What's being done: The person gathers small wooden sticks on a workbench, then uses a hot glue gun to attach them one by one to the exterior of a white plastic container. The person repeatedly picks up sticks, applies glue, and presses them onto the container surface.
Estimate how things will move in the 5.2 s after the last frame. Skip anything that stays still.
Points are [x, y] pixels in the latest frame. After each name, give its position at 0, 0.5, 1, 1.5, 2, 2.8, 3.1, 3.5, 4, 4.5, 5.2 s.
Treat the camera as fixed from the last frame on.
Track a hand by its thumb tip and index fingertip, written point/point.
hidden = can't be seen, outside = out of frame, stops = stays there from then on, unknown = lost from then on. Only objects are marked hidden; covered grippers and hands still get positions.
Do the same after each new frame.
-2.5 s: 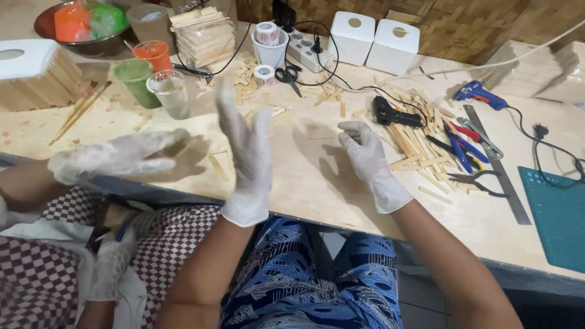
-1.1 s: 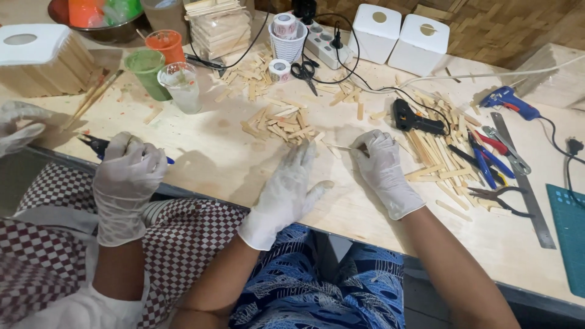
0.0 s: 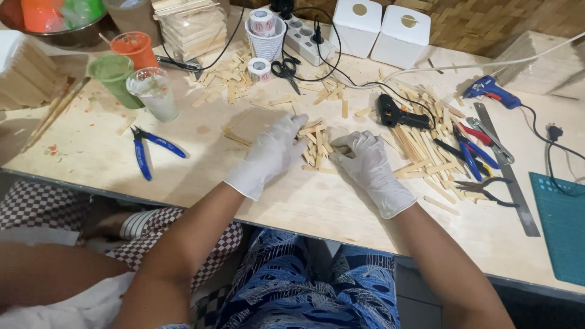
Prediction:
bunch of small wooden sticks: [313, 144] [321, 142] [323, 152] stops
left hand: [305, 139]/[302, 119] [304, 147]/[300, 127] [310, 142]/[312, 134] [306, 138]/[309, 131] [312, 145]/[312, 135] [312, 138]/[313, 130] [307, 140]/[306, 131] [312, 137]/[311, 128] [308, 136]/[308, 124] [299, 124]/[307, 112] [301, 119]/[309, 115]
right hand: [329, 158]/[331, 142] [362, 141]/[362, 137] [345, 155]/[350, 141] [355, 141]/[359, 136] [358, 141]/[359, 134] [362, 138]/[362, 129] [360, 141]/[362, 135] [356, 140]/[357, 134] [358, 142]/[357, 138] [343, 158]/[348, 140] [382, 127]/[382, 118]

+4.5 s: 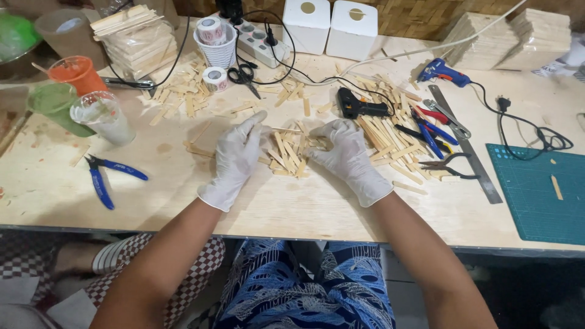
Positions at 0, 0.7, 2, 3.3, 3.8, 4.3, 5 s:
left hand: [259, 128]/[266, 116] [260, 123]/[268, 118] [262, 129]/[263, 119] [266, 140]/[265, 136] [268, 142]/[266, 137] [268, 140]/[266, 137] [275, 147]/[269, 141]
right hand: [312, 156]/[314, 137] [345, 120]/[343, 111] [376, 137]/[380, 129] [298, 142]/[300, 134] [308, 133]/[309, 127] [324, 123]/[325, 118] [329, 122]/[332, 113]

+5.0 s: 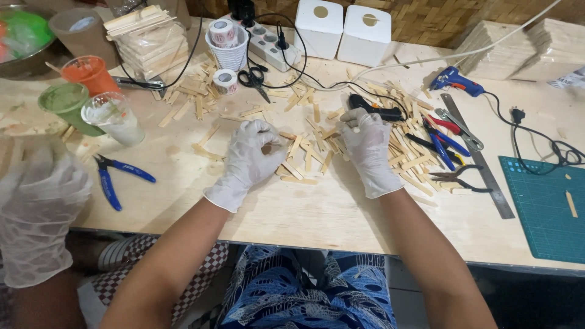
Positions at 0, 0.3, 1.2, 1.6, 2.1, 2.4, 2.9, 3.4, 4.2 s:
left hand: [283, 153]/[277, 147] [281, 151]/[276, 146] [275, 150]/[275, 145] [274, 149]/[274, 146] [274, 149]/[273, 146] [275, 150]/[274, 146] [291, 163]/[292, 146] [289, 166]/[291, 143] [285, 154]/[277, 134]
right hand: [339, 129]/[341, 120] [342, 127]/[346, 121] [342, 156]/[345, 144] [336, 154]/[336, 143] [331, 155]/[333, 144] [335, 149]/[333, 144] [344, 139]/[342, 134] [352, 131]/[352, 124] [339, 158]/[343, 133]

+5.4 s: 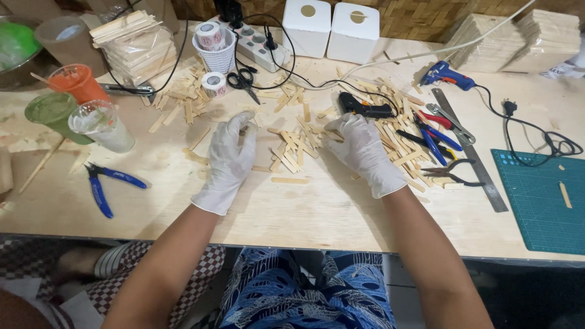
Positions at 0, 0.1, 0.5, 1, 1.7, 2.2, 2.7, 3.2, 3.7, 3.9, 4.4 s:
bunch of small wooden sticks: [292, 149] [292, 149] [292, 149] [292, 149] [287, 154] [301, 154] [359, 136] [379, 150] stops
left hand: [253, 128]/[252, 114] [251, 127]/[251, 115] [250, 126]/[251, 115] [248, 126]/[252, 116] [248, 126]/[252, 119] [245, 124]/[248, 117] [246, 125]/[249, 117] [246, 126]/[247, 120] [262, 139]/[260, 130] [275, 177]/[270, 160] [277, 175]/[274, 169]
right hand: [326, 144]/[328, 132] [324, 145]/[326, 133] [323, 150]/[324, 136] [321, 155]/[321, 138] [293, 185]/[292, 135] [299, 161]/[299, 148] [356, 135]/[355, 121] [373, 145]/[373, 134] [315, 160]/[312, 150] [325, 159]/[327, 153] [376, 121]/[380, 114]

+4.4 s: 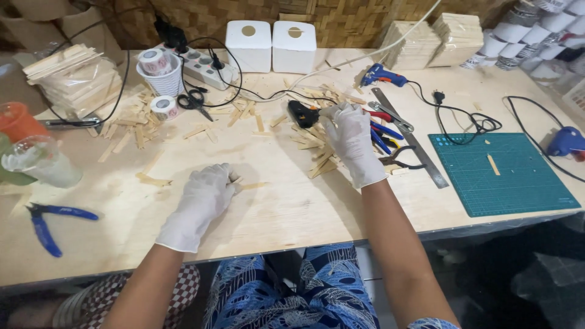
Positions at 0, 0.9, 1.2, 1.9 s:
left hand: [237, 187]/[234, 182] [238, 179]/[236, 176] [257, 165]/[259, 160] [310, 268]/[308, 270]
right hand: [323, 123]/[325, 117] [349, 129]/[350, 127] [343, 130]/[346, 127] [376, 118]/[365, 106]

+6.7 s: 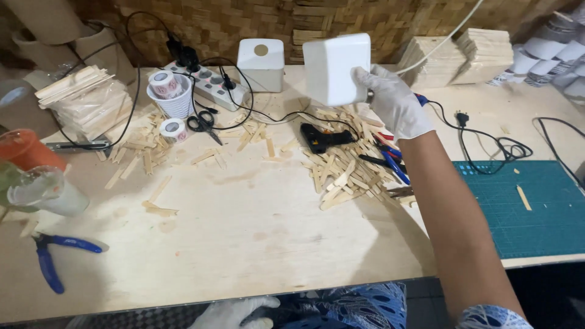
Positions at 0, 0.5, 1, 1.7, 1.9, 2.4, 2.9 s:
white plastic container with oval hole: [336, 69] [304, 140] [279, 186] [272, 182] [276, 184] stops
right hand: [351, 68]/[354, 64] [313, 159]/[320, 132] [287, 222]/[290, 183] [292, 236]/[293, 172] [285, 238]/[284, 185] [290, 217]/[289, 184] [292, 219]/[294, 185]

